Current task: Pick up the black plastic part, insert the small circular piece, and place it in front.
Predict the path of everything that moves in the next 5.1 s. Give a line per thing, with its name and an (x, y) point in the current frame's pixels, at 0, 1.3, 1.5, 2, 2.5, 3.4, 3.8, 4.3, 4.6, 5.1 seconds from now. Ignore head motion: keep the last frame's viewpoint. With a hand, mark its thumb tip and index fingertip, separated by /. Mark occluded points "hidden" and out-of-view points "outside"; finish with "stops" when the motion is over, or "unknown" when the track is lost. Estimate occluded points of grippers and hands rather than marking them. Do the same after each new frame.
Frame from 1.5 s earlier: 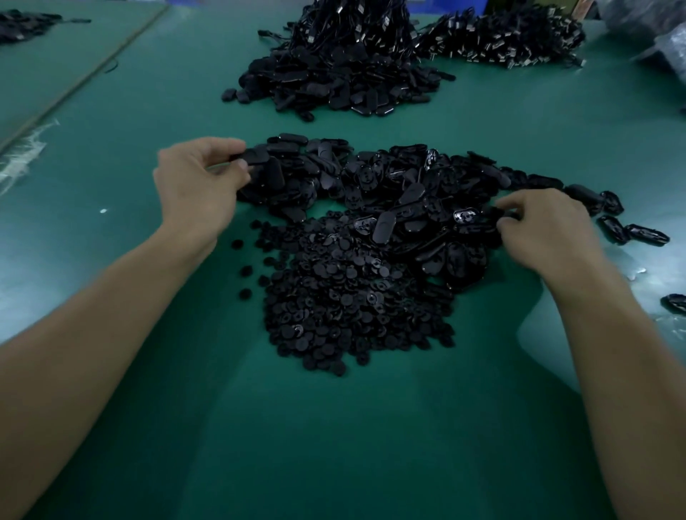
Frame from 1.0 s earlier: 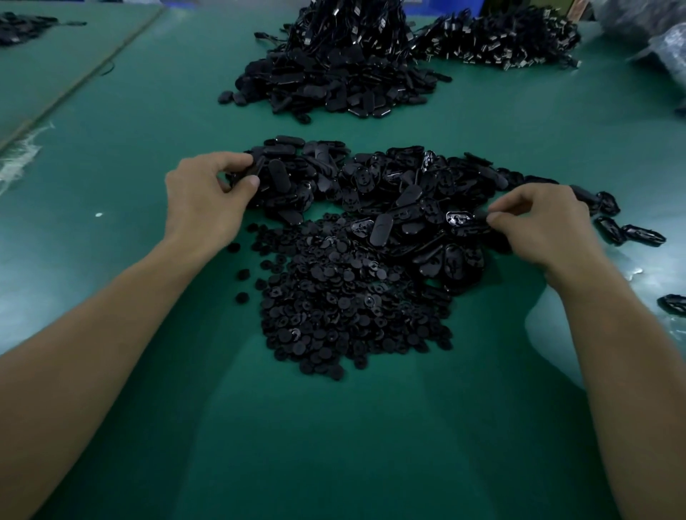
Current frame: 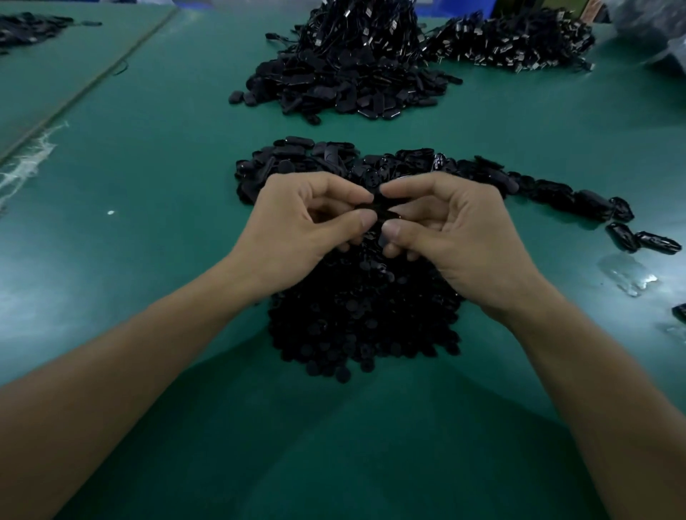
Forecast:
black oval plastic shell: (381, 205) (353, 202) (359, 206) (356, 205) (359, 208) stops
small black round piece: hidden hidden hidden hidden hidden hidden hidden hidden (352, 253) (371, 225)
left hand: (369, 217)/(370, 201) (343, 201)/(344, 189) (348, 205)/(350, 192) (346, 207)/(347, 194) (349, 210)/(350, 197) stops
right hand: (381, 227)/(380, 195) (374, 240)/(379, 243) (385, 228)/(376, 216) (369, 254)/(357, 249) (374, 252)/(363, 252) (346, 282)/(350, 276) (359, 260)/(354, 270) (344, 275)/(348, 271) (348, 256)/(360, 261) (377, 228)/(367, 221)

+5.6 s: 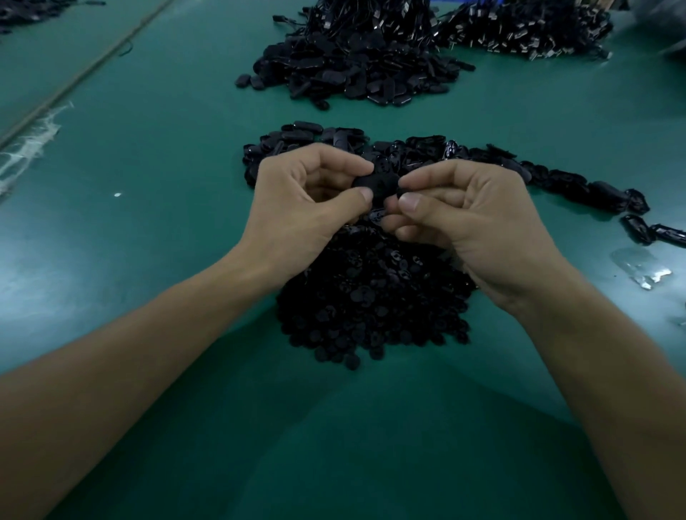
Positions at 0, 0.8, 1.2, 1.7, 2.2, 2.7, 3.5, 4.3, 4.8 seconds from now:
black oval plastic shell: (376, 184) (384, 193) (384, 209) (374, 211) (374, 206) (375, 208) (365, 209) (282, 163) hidden
left hand: (369, 193)/(370, 173) (377, 205)/(382, 182) (380, 220)/(387, 202) (373, 218)/(371, 205) (379, 216)/(374, 196) (382, 221)/(378, 201) (369, 219)/(367, 204) (279, 172)/(272, 144) (308, 181)/(297, 165)
right hand: (398, 201)/(402, 187) (393, 203)/(400, 183) (386, 214)/(413, 207) (396, 221)/(389, 222) (386, 213)/(378, 205) (384, 216)/(387, 216) (378, 216)/(375, 216) (366, 140)/(348, 134) (349, 152)/(361, 145)

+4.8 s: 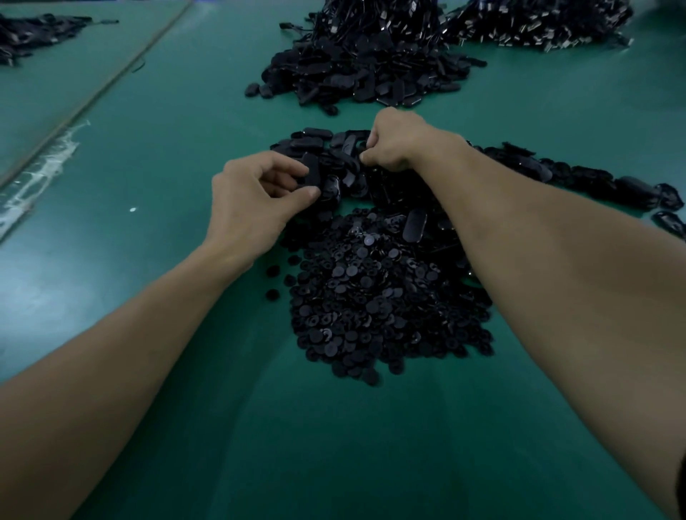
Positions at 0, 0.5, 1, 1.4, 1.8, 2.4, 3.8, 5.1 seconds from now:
black oval plastic shell: (364, 149) (380, 122) (380, 180) (378, 198) (366, 193) (374, 192) (383, 211) (388, 222)
left hand: (319, 189)/(308, 174) (322, 187)/(313, 174) (366, 177)/(361, 169) (362, 200)/(361, 185) (351, 200)/(352, 189) (357, 193)/(362, 179) (370, 216)/(379, 197) (382, 232)/(387, 215)
right hand: (359, 156)/(371, 149) (384, 126)/(387, 114) (396, 188)/(389, 174) (394, 220)/(394, 210) (367, 267)/(363, 256) (386, 227)/(382, 229) (396, 220)/(379, 196) (395, 231)/(405, 229)

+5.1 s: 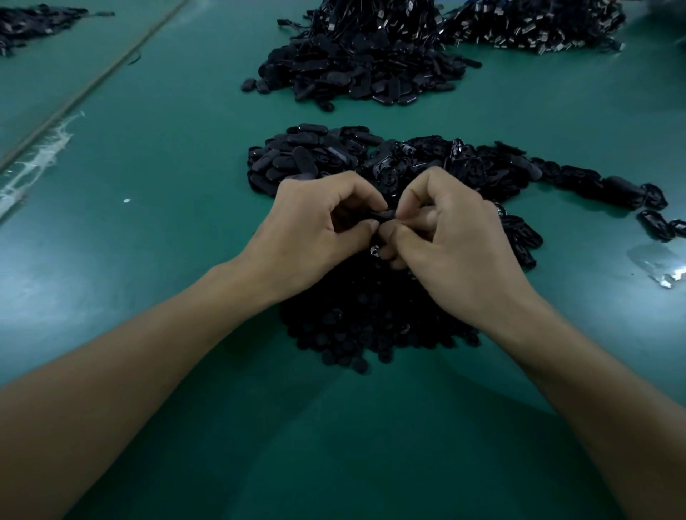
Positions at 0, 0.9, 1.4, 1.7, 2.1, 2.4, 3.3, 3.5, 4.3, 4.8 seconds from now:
black oval plastic shell: (381, 215) (367, 217) (363, 214) (356, 190) (298, 166) (302, 164) hidden hidden hidden hidden
black oval plastic shell: hidden hidden hidden hidden hidden (491, 170) (401, 170) (381, 194) (341, 184) (353, 183)
left hand: (374, 225)/(379, 209) (368, 232)/(371, 211) (369, 226)/(368, 210) (353, 195)/(352, 177) (289, 170)/(288, 151) (301, 176)/(288, 141) (372, 184)/(370, 165) (379, 191)/(386, 179) (346, 186)/(340, 171) (348, 182)/(349, 157)
right hand: (387, 224)/(396, 221) (372, 228)/(382, 224) (371, 224)/(381, 222) (395, 182)/(386, 177) (502, 169)/(486, 169) (492, 172)/(489, 178) (421, 174)/(425, 161) (389, 198)/(386, 185) (349, 268)/(354, 259) (354, 239)/(348, 242)

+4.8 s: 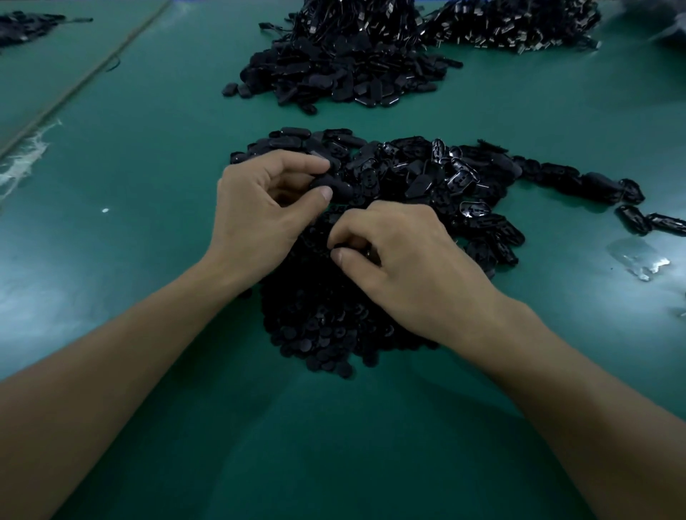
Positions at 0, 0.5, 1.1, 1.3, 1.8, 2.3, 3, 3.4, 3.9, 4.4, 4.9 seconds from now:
black oval plastic shell: (333, 187) (341, 192) (338, 193) (342, 195) (346, 203) (364, 206) (360, 210) (349, 204) (351, 199) (354, 207) (341, 185)
small black round piece: (332, 251) (339, 236) (347, 218) (343, 224) hidden hidden hidden hidden hidden hidden hidden
left hand: (328, 186)/(328, 161) (341, 195)/(341, 176) (342, 196)/(341, 177) (343, 198)/(343, 178) (355, 212)/(351, 194) (358, 214)/(361, 194) (360, 221)/(368, 196) (348, 212)/(353, 193) (360, 214)/(351, 188) (362, 222)/(358, 199) (335, 191)/(327, 173)
right hand: (335, 243)/(330, 247) (345, 234)/(333, 228) (341, 228)/(337, 203) (343, 225)/(337, 218) (364, 209)/(349, 203) (372, 215)/(377, 199) (372, 211)/(398, 205) (361, 213)/(359, 206) (361, 210)/(360, 206) (361, 215)/(370, 216) (401, 181)/(381, 167)

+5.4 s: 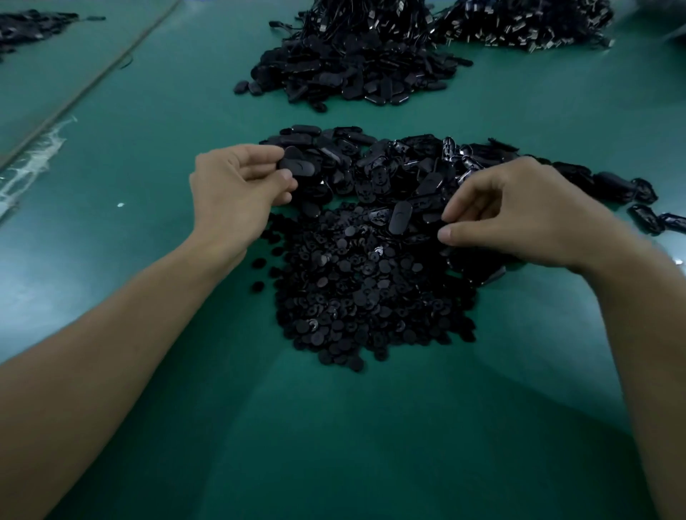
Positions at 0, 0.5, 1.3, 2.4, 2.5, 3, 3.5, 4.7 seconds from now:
black oval plastic shell: hidden (457, 225) (404, 151) (349, 182) (350, 184) (347, 176) (349, 178) (373, 194)
small black round piece: hidden hidden hidden hidden hidden hidden (374, 261) (388, 191)
left hand: (287, 174)/(280, 155) (294, 172)/(290, 151) (391, 200)/(393, 212) (338, 181)/(337, 174) (338, 181)/(338, 172) (334, 178)/(339, 172) (340, 185)/(339, 175) (367, 207)/(367, 188)
right hand: (432, 240)/(444, 229) (453, 245)/(457, 221) (421, 151)/(416, 140) (372, 276)/(376, 266) (374, 270)/(377, 269) (376, 278)/(363, 263) (368, 267)/(374, 260) (391, 193)/(387, 184)

